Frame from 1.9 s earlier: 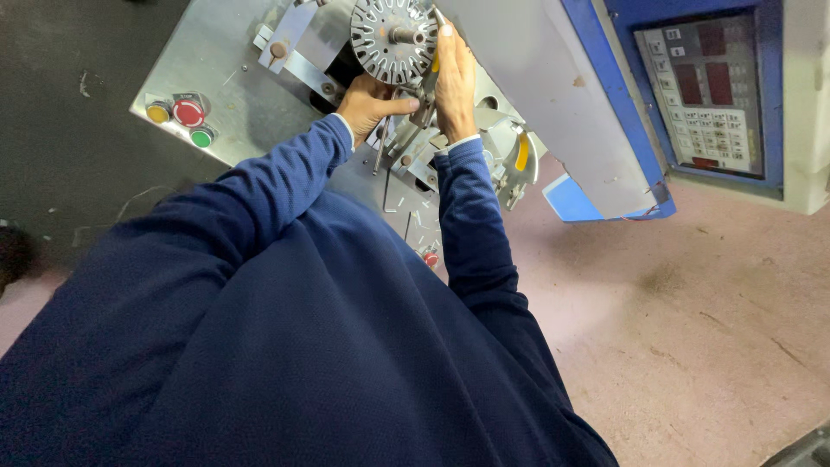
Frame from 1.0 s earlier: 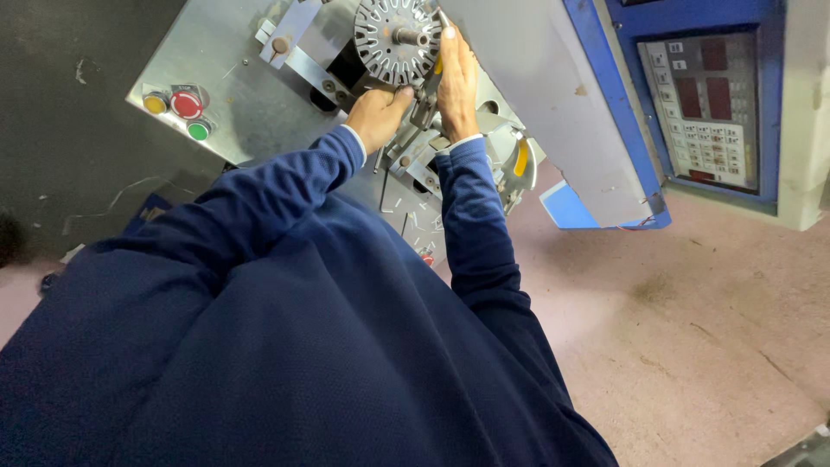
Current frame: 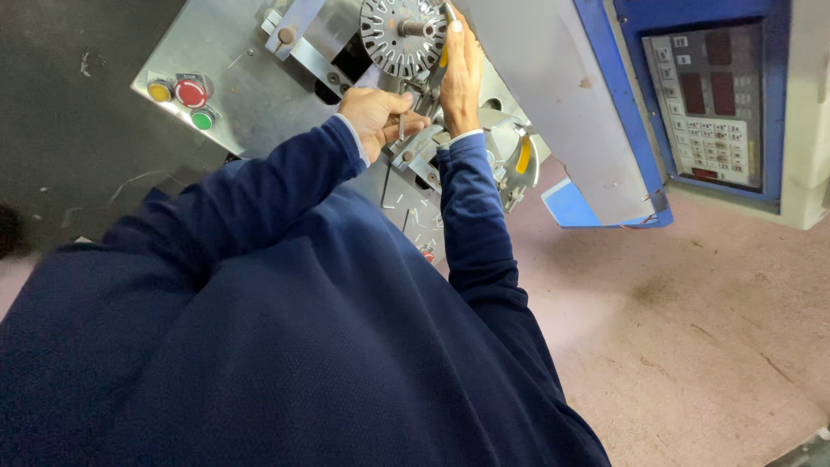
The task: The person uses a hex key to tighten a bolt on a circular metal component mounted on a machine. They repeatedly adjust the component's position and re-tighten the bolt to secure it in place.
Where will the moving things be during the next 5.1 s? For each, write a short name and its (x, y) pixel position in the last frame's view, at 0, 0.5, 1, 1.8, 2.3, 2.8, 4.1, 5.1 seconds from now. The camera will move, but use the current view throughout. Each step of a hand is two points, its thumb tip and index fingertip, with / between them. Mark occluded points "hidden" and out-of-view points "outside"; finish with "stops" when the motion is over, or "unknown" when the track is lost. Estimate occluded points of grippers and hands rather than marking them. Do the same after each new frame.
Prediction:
long L-shaped metal hex key: (401, 112) (382, 121) (384, 115) (385, 111) (389, 119) (407, 129) (382, 129) (367, 134)
left hand: (407, 95)/(409, 102) (392, 104)/(391, 111) (394, 117)/(390, 120) (390, 115)/(386, 113) (401, 122)/(399, 125) (413, 109)/(417, 120) (413, 106)/(407, 81) (427, 115)/(430, 68)

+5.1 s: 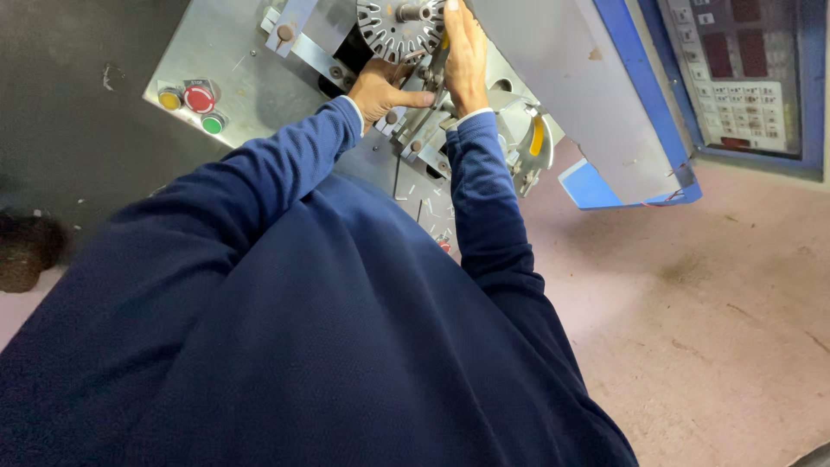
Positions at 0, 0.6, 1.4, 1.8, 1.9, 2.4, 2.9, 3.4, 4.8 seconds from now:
long L-shaped metal hex key: (371, 126) (384, 126) (384, 128) (384, 126) (384, 125) (386, 125) (385, 127) (384, 120) (402, 122)
left hand: (430, 102)/(431, 53) (436, 112)/(436, 60) (432, 99)/(434, 55) (429, 90)/(431, 53) (432, 93)/(431, 50) (434, 107)/(431, 56) (434, 102)/(436, 61) (423, 82)/(417, 56) (412, 87)/(408, 101)
right hand: (454, 7)/(442, 1) (453, 17)/(445, 13) (450, 31)/(446, 4) (449, 30)/(444, 7) (449, 32)/(444, 5) (449, 31)/(446, 5) (449, 31)/(444, 5) (448, 30)/(444, 5) (452, 15)/(444, 9)

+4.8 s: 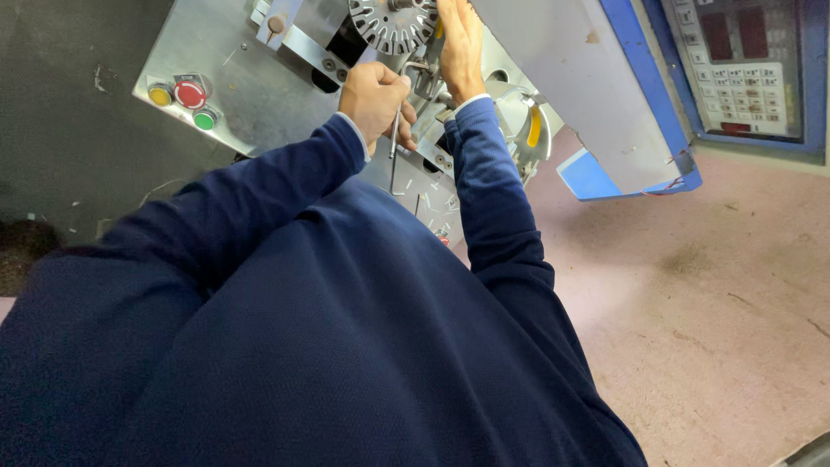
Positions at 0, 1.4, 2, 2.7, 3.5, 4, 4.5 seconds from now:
long L-shaped metal hex key: (397, 113) (376, 44) (378, 43) (375, 53) (395, 105) (390, 105) (387, 111)
left hand: (407, 77)/(403, 91) (354, 27)/(358, 26) (356, 29)/(351, 21) (356, 49)/(341, 43) (379, 52)/(386, 64) (403, 45)/(408, 33) (404, 55)/(411, 44)

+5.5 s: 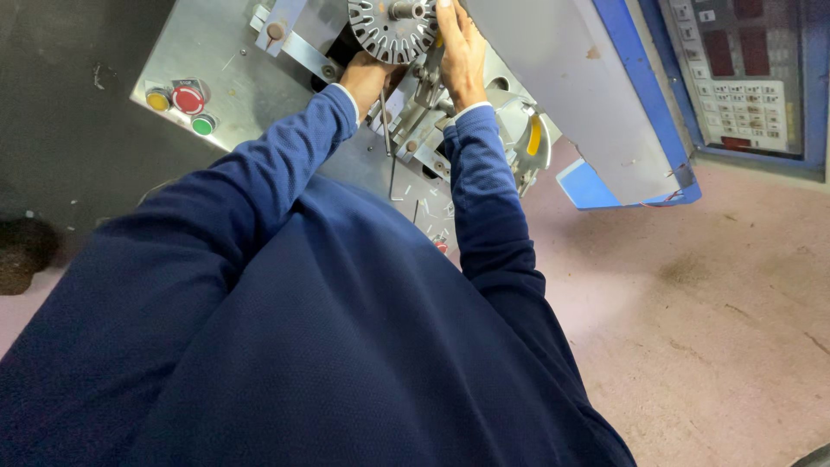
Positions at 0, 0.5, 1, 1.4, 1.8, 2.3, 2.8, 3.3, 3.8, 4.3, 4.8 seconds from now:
long L-shaped metal hex key: (385, 119) (346, 106) (369, 63) (371, 62) (372, 57) (374, 60) (375, 64) (343, 57) (367, 59) (361, 53) (328, 56)
left hand: (398, 55)/(404, 59) (311, 51)/(330, 74) (321, 15)/(339, 40) (323, 18)/(342, 40) (335, 10)/(345, 37) (344, 31)/(332, 62) (333, 27)/(334, 57) (302, 25)/(307, 55) (332, 24)/(330, 52) (339, 34)/(316, 34) (311, 14)/(322, 37)
right hand: (446, 5)/outside (446, 12)/(442, 6) (447, 17)/(441, 8) (448, 9)/(443, 14) (446, 3)/(440, 9) (445, 1)/outside (448, 2)/outside (444, 3)/(438, 8) (444, 1)/outside outside outside

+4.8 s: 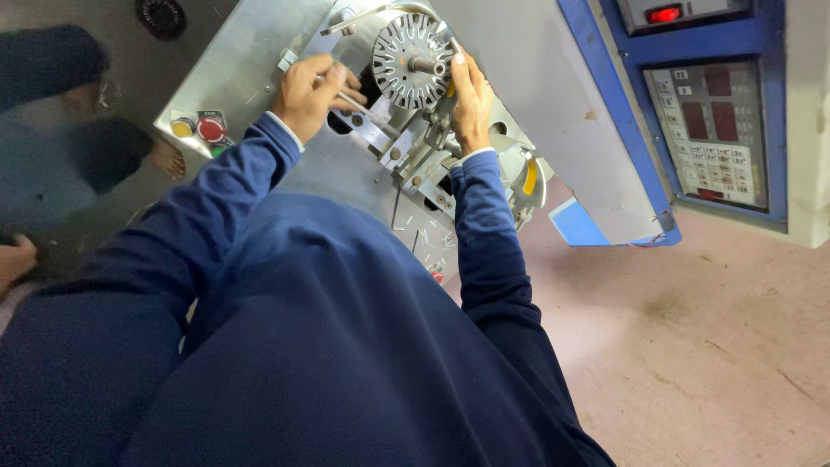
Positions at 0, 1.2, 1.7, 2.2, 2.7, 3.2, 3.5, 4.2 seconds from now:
long L-shaped metal hex key: (353, 101) (395, 168) hidden hidden hidden hidden hidden (410, 162)
left hand: (342, 66)/(348, 85) (420, 109)/(416, 112) (415, 101)/(419, 85) (411, 107)/(414, 98) (411, 101)/(416, 92) (413, 97)/(418, 87) (408, 103)/(412, 97) (426, 109)/(424, 120)
right hand: (462, 58)/(453, 45) (455, 85)/(451, 64) (456, 71)/(453, 63) (457, 98)/(450, 75) (456, 74)/(452, 63) (453, 75)/(451, 63) (456, 87)/(449, 62) (461, 65)/(453, 57)

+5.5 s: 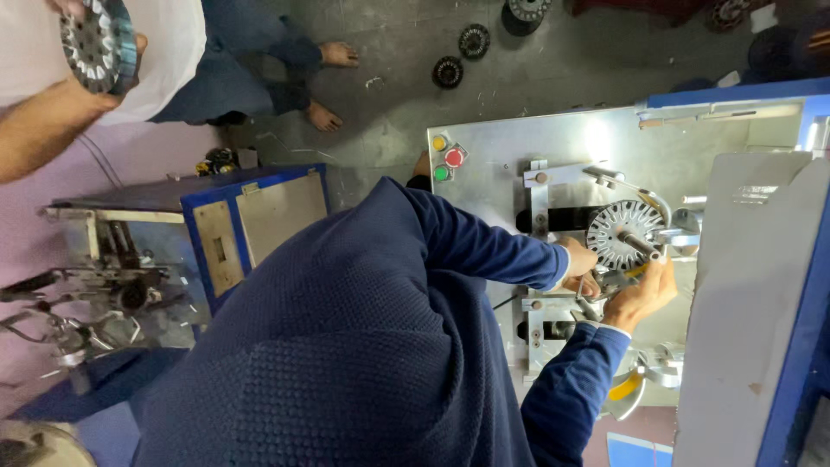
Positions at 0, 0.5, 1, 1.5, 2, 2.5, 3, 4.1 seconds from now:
long L-shaped metal hex key: (580, 288) (599, 277) (588, 268) (602, 265) (597, 263) stops
left hand: (593, 276)/(588, 272) (605, 281)/(605, 277) (586, 256)/(585, 271) (581, 282)/(580, 279) (576, 252)/(570, 260) (604, 262)/(604, 268) (607, 263)/(602, 277) (604, 270)/(601, 269)
right hand: (663, 260)/(645, 250) (647, 242)/(630, 235) (650, 242)/(631, 235) (652, 244)/(634, 243) (656, 247)/(639, 245) (662, 247)/(659, 232) (660, 247)/(656, 235) (645, 249)/(643, 241)

